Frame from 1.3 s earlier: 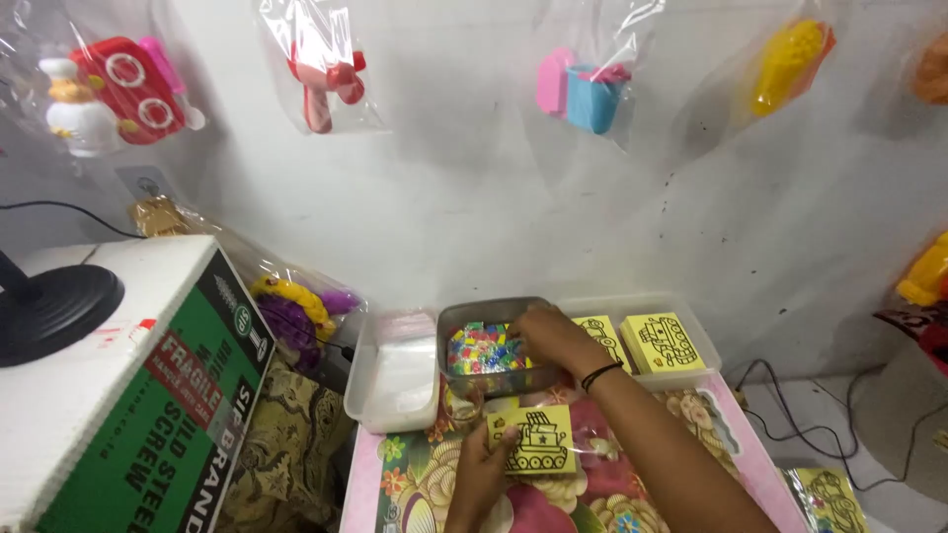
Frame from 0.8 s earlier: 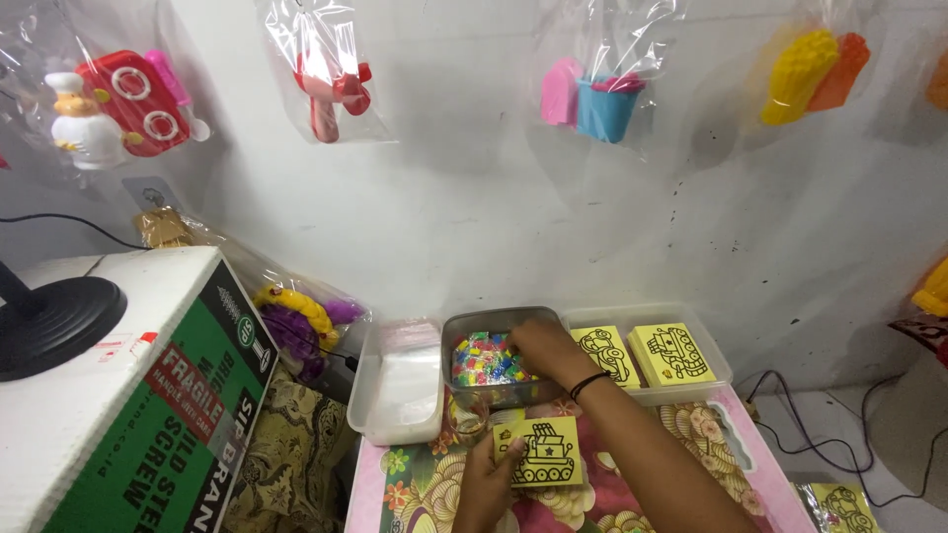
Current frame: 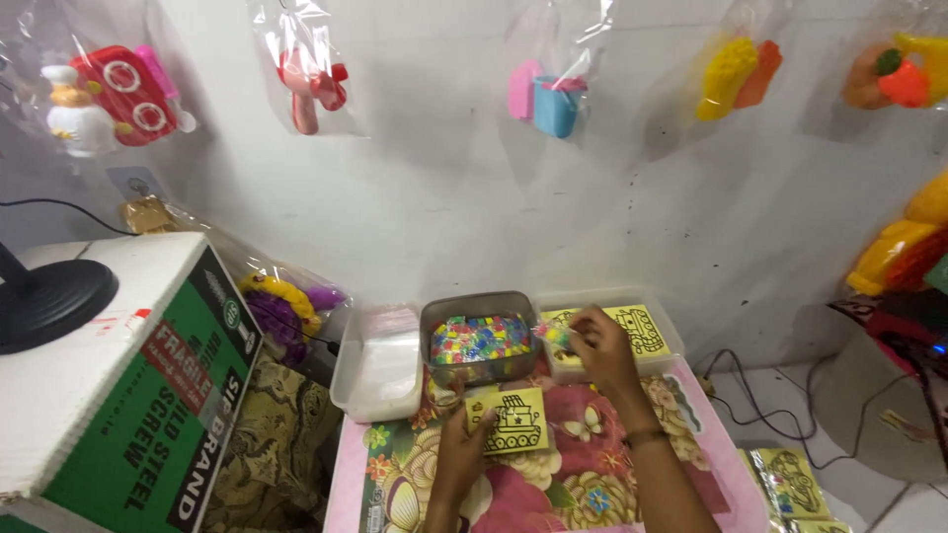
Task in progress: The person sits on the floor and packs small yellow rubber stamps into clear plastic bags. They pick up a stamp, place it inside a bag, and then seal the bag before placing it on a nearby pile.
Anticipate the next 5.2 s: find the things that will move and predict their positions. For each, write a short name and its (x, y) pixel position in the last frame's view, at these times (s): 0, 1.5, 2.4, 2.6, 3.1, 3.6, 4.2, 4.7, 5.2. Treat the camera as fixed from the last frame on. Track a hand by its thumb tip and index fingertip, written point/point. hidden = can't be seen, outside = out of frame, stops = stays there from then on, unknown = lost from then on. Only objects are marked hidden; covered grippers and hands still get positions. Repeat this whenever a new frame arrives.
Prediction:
yellow tank picture card in clear plastic bag: (508, 422) (515, 434) (519, 437) (518, 438) (520, 438) (522, 444) stops
small multicolored packet: (555, 336) (551, 415) (530, 420) (528, 421) (525, 423) (516, 422) stops
left hand: (495, 408)/(501, 404) (500, 424)/(504, 421) (513, 426)/(516, 419) (512, 425)/(515, 419) (512, 428)/(516, 425) (512, 430)/(517, 426) (514, 430)/(520, 433) (516, 431)/(518, 438) (512, 432)/(497, 452)
right hand: (570, 335)/(569, 332) (544, 419)/(549, 407) (528, 420)/(542, 422) (527, 421)/(527, 418) (534, 425)/(540, 428) (537, 424)/(531, 417) (530, 432)/(532, 428) stops

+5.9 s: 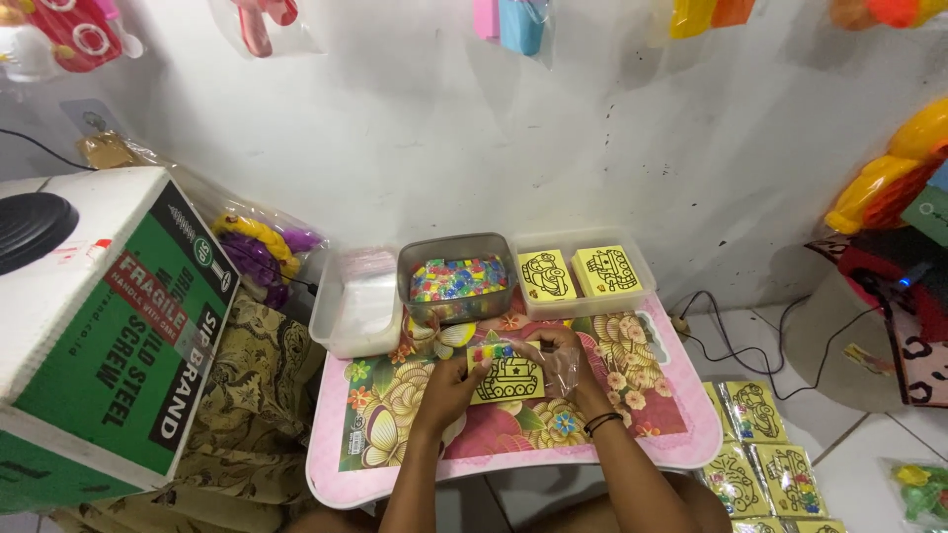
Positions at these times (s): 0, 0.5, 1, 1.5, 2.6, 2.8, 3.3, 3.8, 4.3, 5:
yellow tank picture card in clear plastic bag: (507, 372) (504, 372) (506, 369) (486, 355) (484, 346) (487, 360) stops
small multicolored packet: (493, 354) (492, 353) (489, 353) (466, 340) (464, 333) hidden hidden hidden (467, 341) (468, 346)
thin clear plastic stick: hidden hidden hidden hidden hidden hidden hidden (425, 333) (466, 307) (569, 335)
left hand: (486, 359)/(483, 386) (483, 358)/(477, 386) (488, 357)/(475, 387) (469, 341)/(473, 364) (460, 338)/(477, 349) (465, 349)/(462, 371) (468, 356)/(453, 376) (467, 347)/(457, 374) (468, 346)/(481, 354) (463, 352)/(462, 380)
right hand: (510, 339)/(516, 345) (504, 345)/(513, 351) (506, 353)/(518, 360) (546, 308)/(525, 334) (539, 269)/(530, 280) (441, 316)/(425, 328) (427, 341)/(426, 342) (434, 331)/(425, 335) (483, 299)/(480, 300) (588, 342)/(592, 338)

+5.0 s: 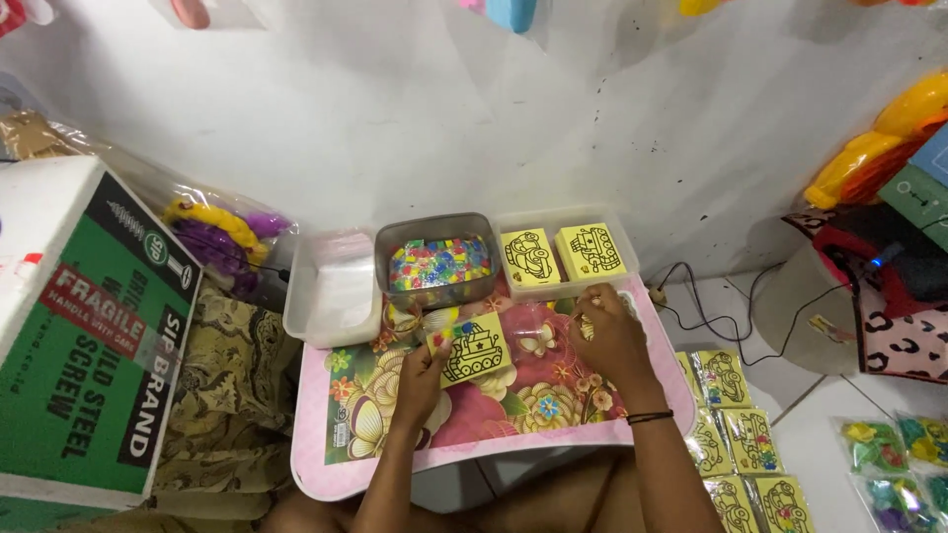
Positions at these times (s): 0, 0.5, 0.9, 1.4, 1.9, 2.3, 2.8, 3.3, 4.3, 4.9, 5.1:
thin clear plastic stick: (554, 321) (536, 335) (554, 322) (557, 324) (564, 318) (565, 320) (573, 323) (570, 319) (520, 343) hidden hidden
right hand: (573, 328)/(577, 323) (561, 337)/(563, 335) (575, 335)/(572, 316) (566, 333)/(561, 323) (575, 330)/(573, 319) (571, 332)/(578, 325) (582, 330)/(583, 327) (582, 329)/(577, 323) (503, 350)/(504, 341) (492, 356)/(486, 348) (516, 337)/(500, 353)

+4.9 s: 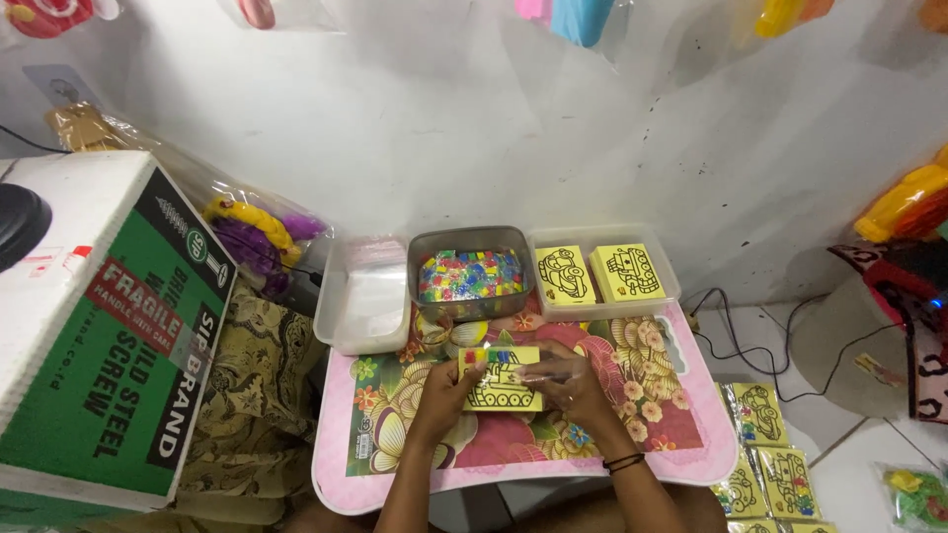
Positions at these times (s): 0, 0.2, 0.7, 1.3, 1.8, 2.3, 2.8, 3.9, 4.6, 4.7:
yellow tank picture card in clear plastic bag: (501, 379) (498, 372) (497, 369) (496, 367) (527, 377) (524, 390) (521, 397) (510, 393) stops
small multicolored packet: (487, 357) (480, 353) (480, 350) (479, 350) (510, 379) (509, 395) (504, 401) (493, 392) stops
left hand: (486, 365)/(472, 386) (481, 359)/(484, 377) (479, 357)/(474, 380) (477, 356)/(484, 371) (478, 358)/(500, 361) (495, 374)/(483, 333) (518, 386)/(483, 319) (517, 380)/(487, 322) (511, 382)/(486, 322) (502, 383)/(486, 321)
right hand: (525, 377)/(519, 369) (552, 360)/(533, 375) (567, 352)/(532, 343) (538, 383)/(547, 340) (564, 357)/(603, 317) (555, 360)/(575, 321) (548, 364)/(556, 329) (526, 404)/(524, 343) stops

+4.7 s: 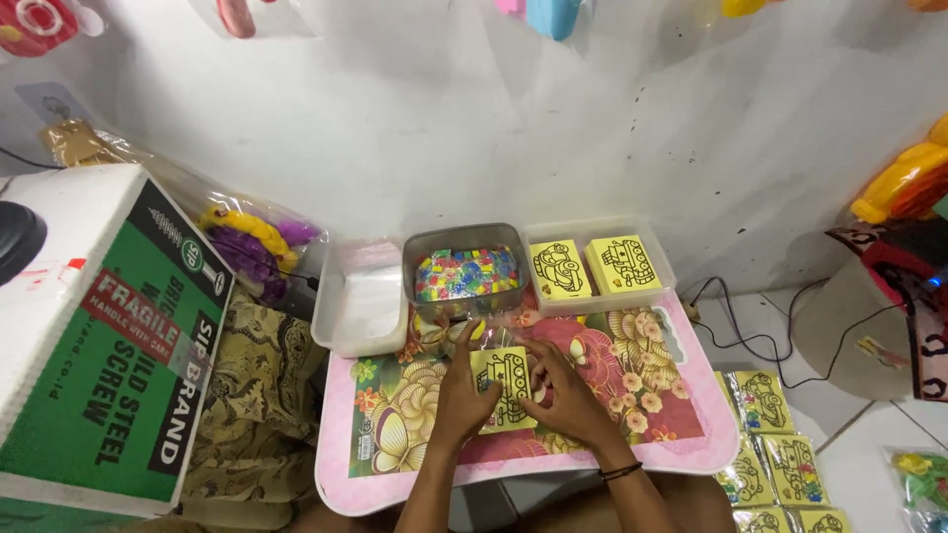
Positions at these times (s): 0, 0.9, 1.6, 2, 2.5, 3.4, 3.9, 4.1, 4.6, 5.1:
yellow tank picture card in clear plastic bag: (502, 388) (503, 390) (504, 390) (503, 390) (510, 395) (520, 404) (521, 401) (520, 399) (525, 399) (532, 388)
small multicolored packet: (486, 388) (487, 388) (487, 388) (489, 388) (495, 401) (505, 410) (508, 409) (506, 406) (512, 407) (518, 396)
left hand: (497, 381)/(479, 320) (508, 378)/(482, 323) (510, 377)/(483, 324) (517, 374)/(484, 324) (483, 361)/(471, 330) (489, 364)/(493, 363) (488, 359)/(491, 377) (486, 358)/(488, 375) (488, 359)/(487, 365) (485, 358)/(478, 338)
right hand: (520, 401)/(517, 339) (519, 402)/(514, 343) (517, 403)/(516, 343) (519, 404)/(518, 342) (542, 372)/(537, 341) (539, 368)/(533, 366) (539, 367)/(534, 365) (539, 367)/(531, 362) (542, 364)/(536, 348) (550, 356)/(544, 344)

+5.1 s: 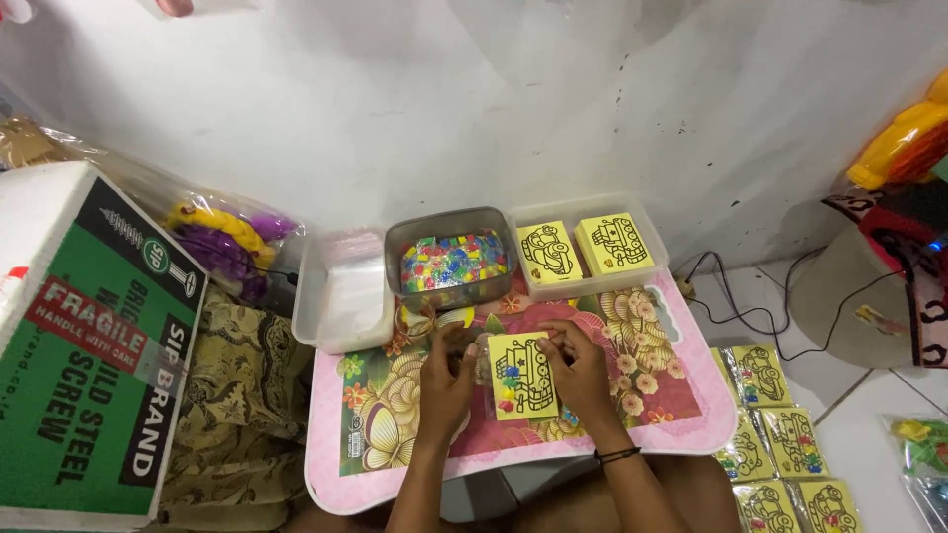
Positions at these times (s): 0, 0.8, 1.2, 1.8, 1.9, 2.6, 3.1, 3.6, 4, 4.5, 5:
left hand: (473, 346)/(465, 325) (489, 372)/(498, 350) (499, 371)/(505, 345) (512, 369)/(503, 340) (512, 370)/(503, 342) (513, 369)/(496, 332) (519, 364)/(495, 330) (519, 362)/(495, 332) (519, 361)/(494, 331) (520, 358)/(495, 330) (480, 350)/(475, 333)
right hand: (541, 341)/(535, 328) (533, 352)/(520, 334) (537, 345)/(534, 330) (516, 362)/(510, 336) (517, 363)/(511, 336) (527, 356)/(526, 332) (532, 371)/(518, 330) (531, 388)/(508, 332) (528, 387)/(508, 335) (530, 364)/(523, 329) (533, 367)/(525, 332)

